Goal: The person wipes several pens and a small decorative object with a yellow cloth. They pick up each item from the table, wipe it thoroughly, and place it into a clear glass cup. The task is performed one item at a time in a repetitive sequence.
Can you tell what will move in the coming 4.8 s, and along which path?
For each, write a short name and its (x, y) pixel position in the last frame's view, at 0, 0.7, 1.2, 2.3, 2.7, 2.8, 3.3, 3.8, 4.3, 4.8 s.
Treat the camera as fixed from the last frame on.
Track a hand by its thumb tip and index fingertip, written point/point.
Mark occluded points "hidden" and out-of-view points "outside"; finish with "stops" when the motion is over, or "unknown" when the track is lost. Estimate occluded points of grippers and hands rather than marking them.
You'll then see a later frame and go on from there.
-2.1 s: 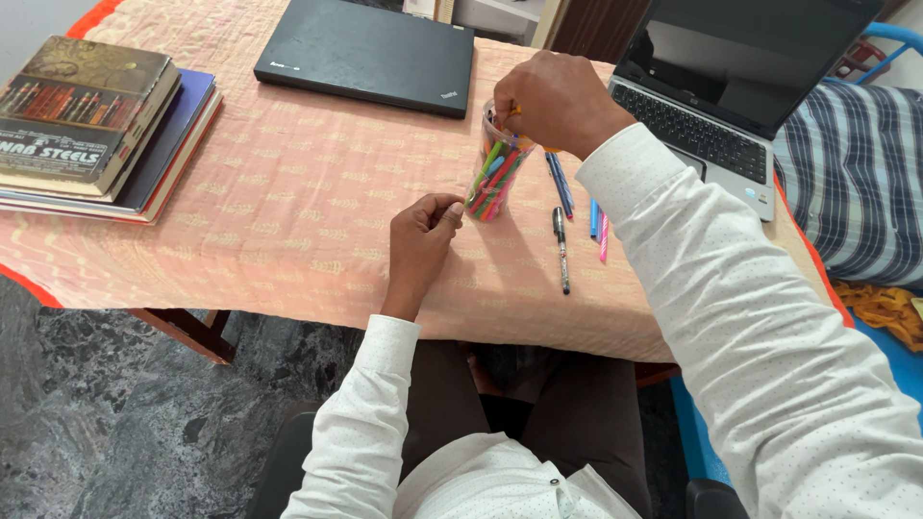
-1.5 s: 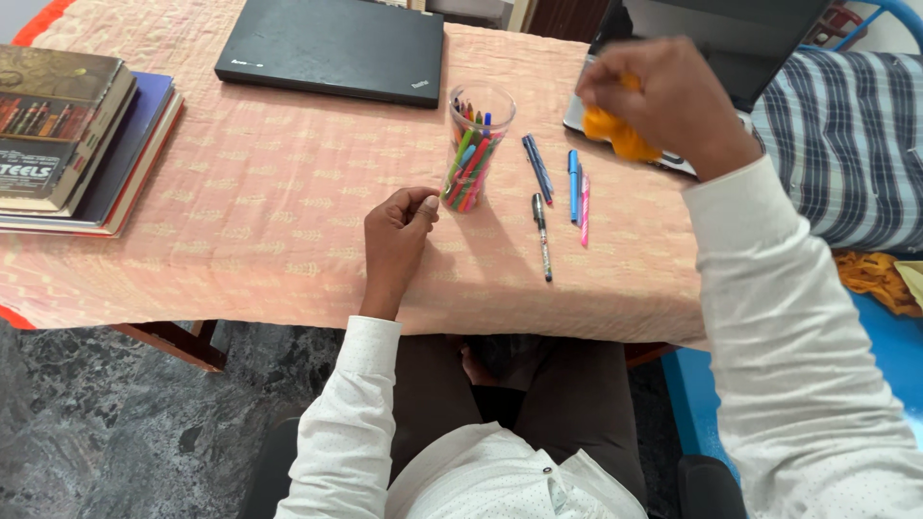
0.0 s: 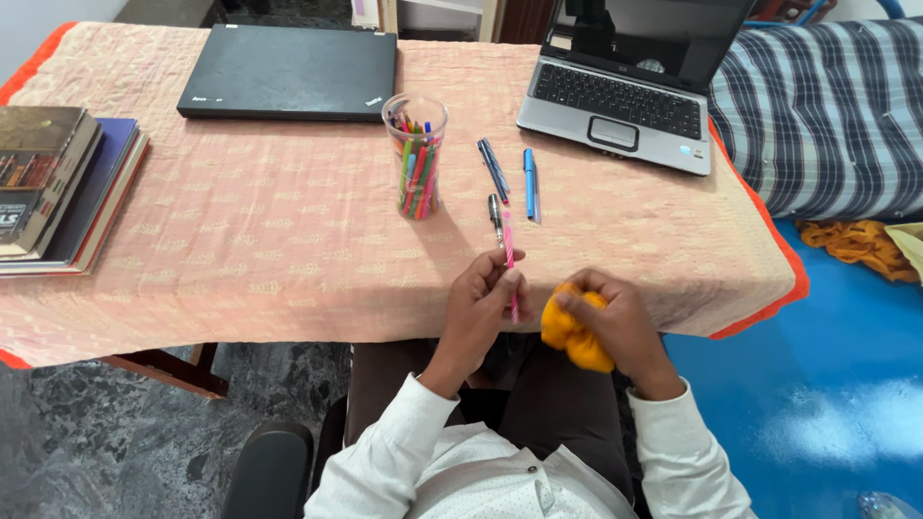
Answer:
yellow cloth: (574, 332) (532, 299) (529, 356) (527, 375) (524, 373) (518, 374) (524, 378) (532, 360) (550, 367) (536, 342)
pink striped pen: (511, 268) (529, 289) (523, 308) (514, 296) (506, 285) (491, 290) (490, 281) (467, 266) (471, 279) (518, 290)
left hand: (516, 276)/(524, 259) (519, 309)/(525, 311) (513, 306)/(520, 335) (516, 297)/(527, 299) (501, 279)/(512, 286) (481, 266)/(494, 273) (486, 272)/(500, 273) (468, 265)/(485, 260) (470, 273)/(493, 278) (503, 296)/(521, 304)
right hand: (561, 292)/(559, 293) (536, 303)/(521, 283) (537, 312)/(516, 313) (520, 330)/(508, 333) (517, 331)/(508, 336) (515, 341)/(505, 347) (516, 332)/(504, 338) (518, 329)/(504, 333) (541, 321)/(528, 314) (539, 278)/(528, 271)

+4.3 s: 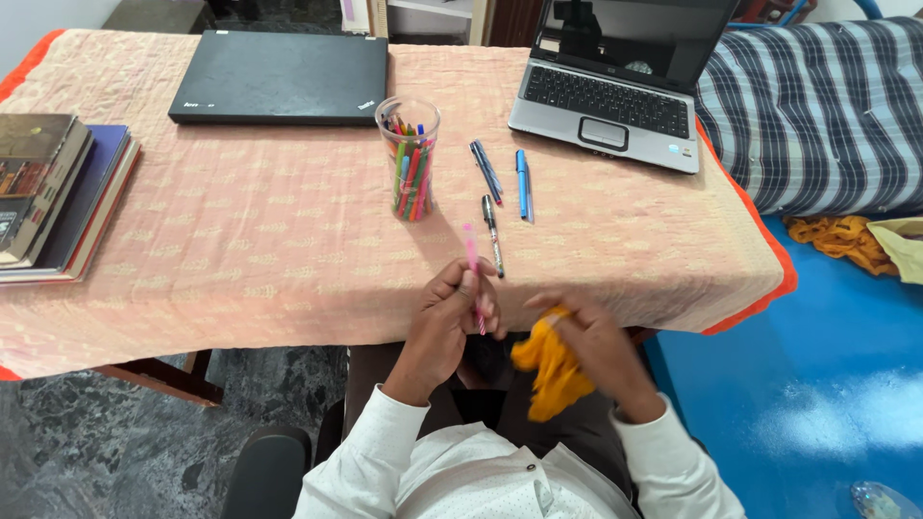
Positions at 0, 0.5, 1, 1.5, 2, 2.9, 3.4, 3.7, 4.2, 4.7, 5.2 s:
yellow cloth: (552, 366) (539, 340) (546, 220) (461, 137) (448, 156) (454, 180) (632, 189) (585, 241) (567, 237) (588, 287) (558, 363)
pink striped pen: (475, 278) (522, 289) (508, 173) (395, 84) (383, 142) (396, 165) hidden hidden hidden hidden hidden
thin grey-blue pen: (531, 192) (531, 192) (531, 192) (531, 192) (531, 192) (531, 192) (531, 192) (531, 192) (537, 191) (556, 205) (499, 298)
left hand: (474, 273)/(496, 278) (506, 296)/(524, 304) (414, 244)/(430, 244) (367, 234)/(380, 232) (370, 234)/(382, 231) (372, 232)/(384, 231) (378, 233)/(388, 231) (381, 234)/(391, 233) (390, 238)/(400, 237) (453, 273)/(459, 258) (508, 306)/(518, 305)
right hand: (543, 321)/(530, 313) (542, 277)/(531, 270) (548, 143)/(552, 127) (415, 38)/(424, 24) (384, 98)/(388, 85) (398, 124)/(390, 123) (555, 122)/(560, 110) (559, 187)/(563, 188) (534, 217)/(558, 214) (560, 251)/(565, 256) (554, 313)/(551, 308)

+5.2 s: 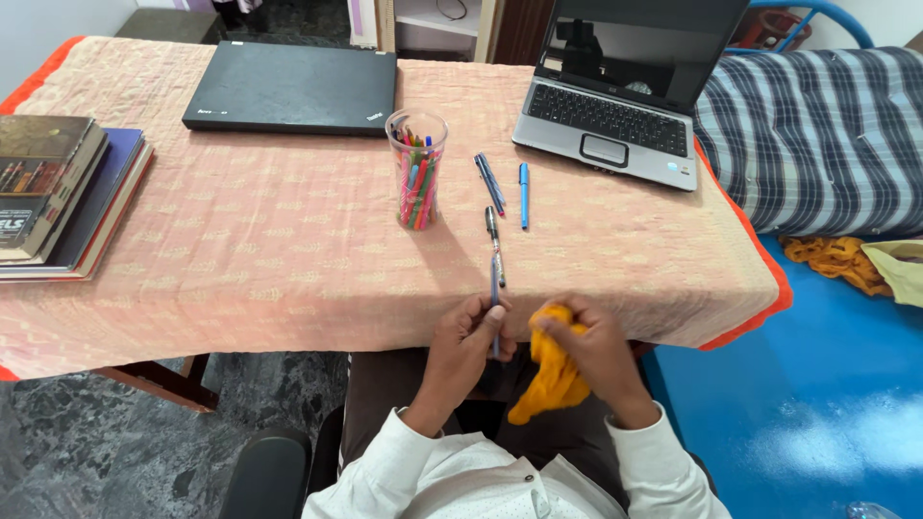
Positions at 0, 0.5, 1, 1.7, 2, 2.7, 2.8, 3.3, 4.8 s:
yellow cloth: (552, 368) (532, 321) (534, 325) (517, 325) (518, 331) (508, 369) (500, 373) (531, 394) (469, 177)
thin grey-blue pen: (495, 303) (510, 299) (525, 296) (536, 307) (532, 311) (487, 305) (478, 303) (435, 301) (386, 128)
left hand: (503, 311)/(513, 310) (531, 331)/(532, 353) (518, 323)/(529, 343) (531, 337)/(537, 347) (525, 330)/(537, 332) (496, 313)/(504, 314) (489, 311)/(497, 312) (421, 272)/(449, 282) (384, 266)/(382, 258)
right hand: (549, 318)/(546, 313) (539, 315)/(523, 305) (545, 311)/(518, 308) (542, 311)/(513, 309) (535, 316)/(520, 332) (496, 341)/(491, 343) (492, 345)/(493, 353) (530, 352)/(517, 333) (400, 90)/(408, 80)

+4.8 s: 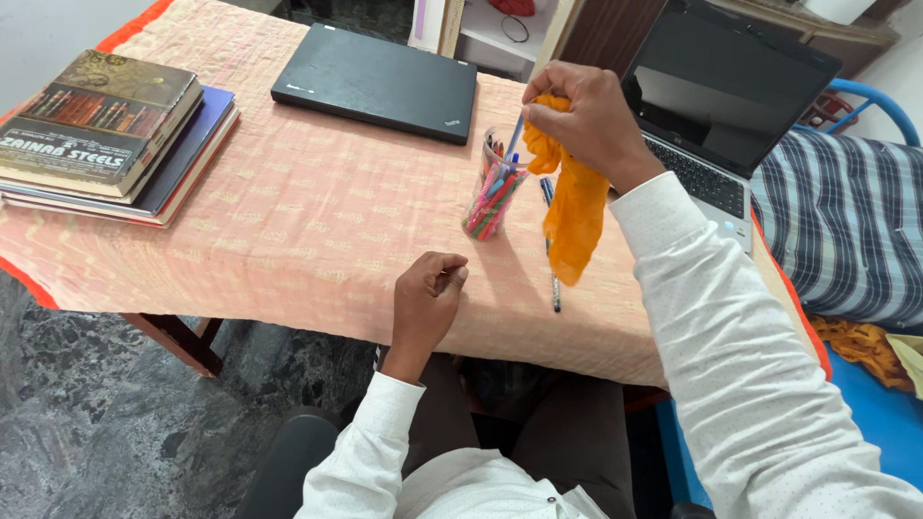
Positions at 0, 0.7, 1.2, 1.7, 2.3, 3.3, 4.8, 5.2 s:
yellow cloth: (571, 202) (552, 198) (562, 224) (542, 222) (667, 268) (591, 243) (590, 353) (630, 345)
thin grey-blue pen: (513, 141) (503, 150) (493, 163) (493, 168) hidden hidden hidden hidden
thin grey-blue pen: (562, 203) (562, 203) (562, 203) (562, 203) (562, 203) (570, 192) hidden (585, 339)
left hand: (464, 268)/(463, 261) (462, 271)/(463, 264) (462, 272)/(463, 266) (463, 272)/(464, 265) (468, 273)/(469, 265) (471, 276)/(473, 269) (585, 348)/(582, 370) (578, 343)/(594, 357)
right hand: (528, 108)/(536, 100) (516, 124)/(521, 120) (511, 145)/(508, 138) (507, 149)/(503, 145) (616, 179)/(609, 168) (571, 214)/(589, 212) (608, 328)/(596, 312) (666, 310)/(653, 293)

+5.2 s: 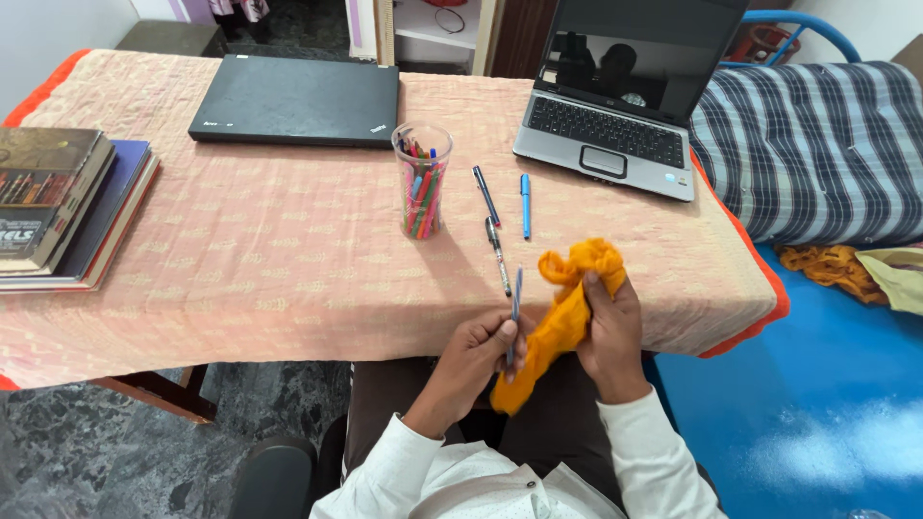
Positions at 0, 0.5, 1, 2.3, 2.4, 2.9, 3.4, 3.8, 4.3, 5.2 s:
yellow cloth: (562, 314) (522, 339) (508, 370) (523, 356) (520, 352) (522, 244) (479, 147) (467, 188) (471, 217) (606, 241)
thin grey-blue pen: (516, 317) (534, 305) (490, 310) (481, 328) (501, 313) (472, 205) (399, 117) (394, 144) (398, 168) hidden
left hand: (512, 322)/(529, 333) (523, 331)/(527, 332) (499, 316)/(506, 315) (481, 312)/(502, 285) (487, 321)/(492, 271) (389, 259)/(370, 227) (370, 271)/(359, 244) (372, 272)/(361, 247) (372, 273)/(361, 248) (381, 272)/(373, 248)
right hand: (589, 273)/(577, 258) (534, 313)/(514, 303) (497, 342)/(488, 334) (517, 321)/(506, 303) (513, 314)/(505, 300) (511, 179)/(511, 172) (414, 68)/(420, 57) (396, 122)/(403, 108) (401, 163)/(396, 146) (544, 189)/(537, 179)

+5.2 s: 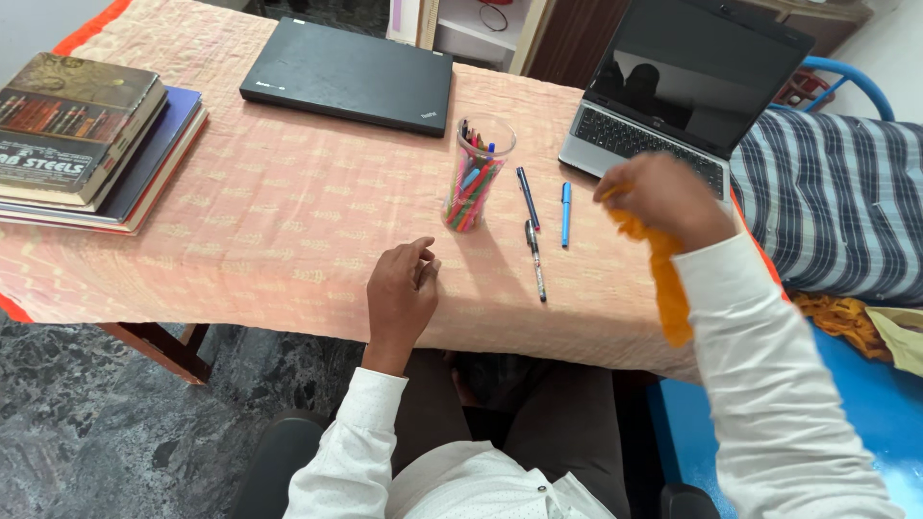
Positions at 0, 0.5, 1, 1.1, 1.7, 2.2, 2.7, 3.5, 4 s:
yellow cloth: (660, 267) (650, 314) (568, 382) (583, 376) (579, 306) (586, 326) (541, 348) (535, 366) (556, 370)
clear pen with black cap: (535, 261) (544, 258) (540, 310) (544, 311) (561, 314) (575, 317) (543, 317) (564, 323) (552, 299)
left hand: (435, 264)/(432, 240) (449, 270)/(450, 249) (539, 304)/(545, 301) (538, 305)/(546, 302) (551, 341)/(565, 317) (557, 328)/(570, 317) (528, 312)/(536, 337) (547, 320)/(541, 334) (540, 292)/(552, 290)
right hand: (606, 207)/(599, 196) (542, 273)/(560, 273) (550, 339)/(547, 332) (574, 324)/(569, 317) (594, 298)/(582, 272) (627, 295)/(594, 280) (553, 324)/(542, 311) (542, 345)/(533, 331) (550, 336)/(537, 323)

